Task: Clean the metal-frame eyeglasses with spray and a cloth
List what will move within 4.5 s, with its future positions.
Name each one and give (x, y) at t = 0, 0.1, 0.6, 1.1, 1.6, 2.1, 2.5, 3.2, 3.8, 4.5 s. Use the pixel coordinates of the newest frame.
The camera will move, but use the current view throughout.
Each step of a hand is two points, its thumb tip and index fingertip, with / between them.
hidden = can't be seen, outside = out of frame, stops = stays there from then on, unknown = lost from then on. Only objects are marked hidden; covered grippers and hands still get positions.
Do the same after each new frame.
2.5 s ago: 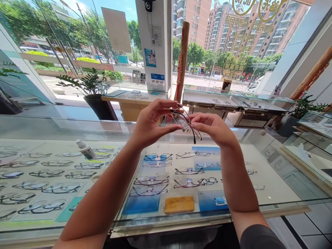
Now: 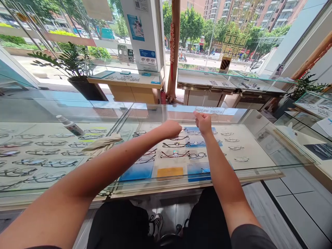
thin metal-frame eyeglasses: hidden hidden hidden (176, 130) (173, 119) (160, 114) (159, 114) (161, 115) (165, 118) (151, 108)
left hand: (177, 136)/(175, 136) (177, 136)/(175, 136) (176, 136)/(175, 137) (176, 131)/(176, 129) (173, 119)/(170, 122) (158, 114)/(159, 116) (156, 113)/(157, 116) (160, 116)/(159, 119) (163, 119)/(163, 122) (146, 106)/(146, 109)
right hand: (192, 110)/(202, 122) (192, 110)/(202, 122) (192, 110)/(202, 122) (194, 108)/(203, 122) (193, 112)/(198, 120) (184, 119)/(189, 124) (171, 115)/(176, 121) (169, 120)/(175, 127) (166, 119)/(168, 120) (173, 118)/(175, 118)

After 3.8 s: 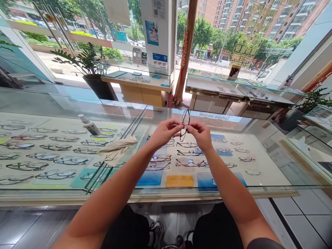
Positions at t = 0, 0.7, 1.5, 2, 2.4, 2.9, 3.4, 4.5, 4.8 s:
thin metal-frame eyeglasses: (185, 125) (172, 114) (179, 115) (183, 117) (186, 119) (187, 122) (197, 123) (195, 122) (190, 127)
small white spray bottle: (90, 125) (90, 125) (90, 125) (90, 125) (90, 125) (90, 125) hidden (148, 116) (163, 123)
left hand: (185, 127)/(182, 128) (170, 112)/(167, 115) (178, 120)/(177, 120) (182, 124)/(180, 125) (185, 128)/(183, 128) (183, 125)/(183, 127) (98, 114)/(57, 110) (138, 96)/(154, 120) (164, 110)/(170, 125)
right hand: (187, 127)/(187, 128) (193, 125)/(193, 126) (184, 132)/(184, 115) (195, 124)/(199, 107) (180, 132)/(179, 125) (183, 129)/(178, 129) (192, 125)/(187, 125) (191, 125)/(186, 128) (187, 127)/(181, 131)

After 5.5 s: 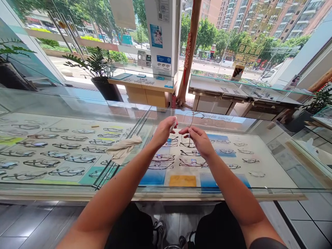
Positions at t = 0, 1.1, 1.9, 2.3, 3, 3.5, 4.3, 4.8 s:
thin metal-frame eyeglasses: (191, 127) (202, 123) (201, 123) (201, 121) (202, 123) (203, 124) (193, 126) (192, 127)
small white spray bottle: (174, 124) (123, 111) (122, 116) (121, 120) stops
beige cleaning cloth: (124, 147) (124, 147) (124, 147) (124, 147) (127, 137) (174, 123) (183, 132) (186, 133)
left hand: (175, 116)/(176, 126) (132, 117)/(128, 112) unknown
right hand: (188, 129)/(181, 134) (200, 121)/(194, 123) (199, 121)/(194, 124) (200, 121)/(194, 123) (200, 121)/(194, 124) (202, 120)/(196, 123) (193, 129)/(186, 136) (191, 130)/(186, 138)

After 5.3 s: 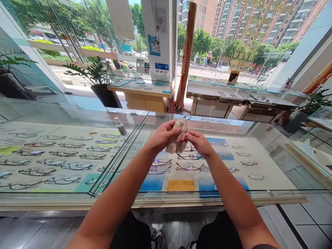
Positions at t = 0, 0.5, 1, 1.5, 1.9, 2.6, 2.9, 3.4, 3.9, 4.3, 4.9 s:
left hand: (184, 129)/(183, 128) (184, 126)/(181, 128) (185, 127)/(184, 128) (186, 126)/(180, 128) (180, 122)/(180, 128) (181, 121)/(180, 129) (183, 129)/(183, 124) (179, 121)/(180, 129) stops

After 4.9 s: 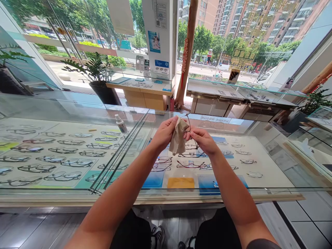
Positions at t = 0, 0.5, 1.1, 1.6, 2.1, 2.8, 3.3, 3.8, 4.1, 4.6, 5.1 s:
thin metal-frame eyeglasses: (188, 127) (193, 123) (199, 122) (196, 121) (196, 122) (195, 122) (194, 122) (196, 121) (194, 122) (202, 122) (200, 119)
beige cleaning cloth: (178, 136) (180, 139) (187, 143) (187, 145) (185, 142) (183, 140) (182, 138) (184, 138) (182, 137) (179, 135) (187, 129)
left hand: (180, 117)/(185, 124) (182, 118)/(184, 125) (193, 126)/(191, 132) (193, 126)/(193, 134) (196, 130)/(193, 131) (190, 125)/(189, 134) (192, 125)/(187, 132) (193, 131)/(192, 133) (192, 126)/(187, 133) (175, 113)/(179, 123) (188, 124)/(193, 119)
right hand: (190, 133)/(187, 141) (195, 127)/(189, 133) (200, 122)/(193, 125) (193, 125)/(185, 126) (195, 125)/(190, 124) (194, 125)/(193, 125) (191, 127)/(191, 127) (196, 124)/(195, 124) (192, 127)/(191, 127) (203, 121)/(201, 122) (193, 125)/(193, 129)

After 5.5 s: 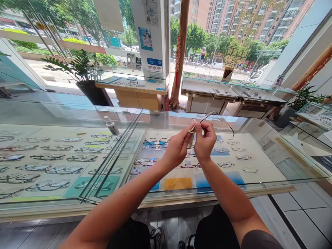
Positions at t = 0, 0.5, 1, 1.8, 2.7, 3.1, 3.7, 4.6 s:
thin metal-frame eyeglasses: (204, 120) (215, 117) (203, 118) (180, 116) (182, 79) (185, 85) stops
beige cleaning cloth: (191, 135) (176, 137) (128, 148) (129, 143) hidden hidden hidden hidden
left hand: (191, 134)/(196, 124) (165, 113)/(173, 115) (127, 107)/(134, 112) (180, 129)/(171, 103) (180, 83)/(153, 64) (180, 93)/(160, 78) (178, 93)/(161, 78) (174, 91)/(165, 77)
right hand: (198, 122)/(198, 127) (210, 116)/(208, 119) (201, 119)/(200, 121) (192, 125)/(190, 129) (195, 92)/(208, 82) (195, 94)/(211, 84) (196, 93)/(211, 83) (200, 92)/(210, 81)

